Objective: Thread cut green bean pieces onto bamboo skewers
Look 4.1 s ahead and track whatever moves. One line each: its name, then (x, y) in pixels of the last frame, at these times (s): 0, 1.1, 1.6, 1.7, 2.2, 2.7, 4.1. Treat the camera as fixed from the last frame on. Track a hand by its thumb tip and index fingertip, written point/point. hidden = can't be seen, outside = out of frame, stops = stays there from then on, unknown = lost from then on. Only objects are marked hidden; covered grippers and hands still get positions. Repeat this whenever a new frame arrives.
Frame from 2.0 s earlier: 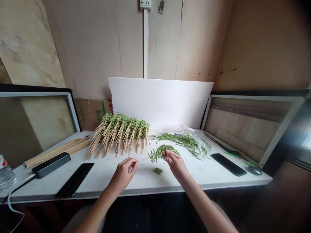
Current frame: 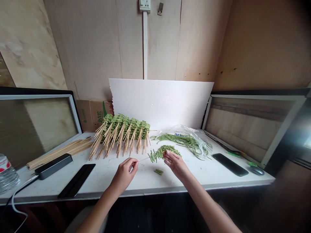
cut green bean piece: (159, 171) (159, 171) (159, 170) (159, 166) (165, 154) (164, 154) (164, 157)
right hand: (168, 151)/(165, 151) (162, 156)/(159, 158) (161, 169)/(160, 171) (160, 166)/(160, 167) (167, 152)/(164, 152) (167, 153)/(165, 152) (166, 154)/(165, 156)

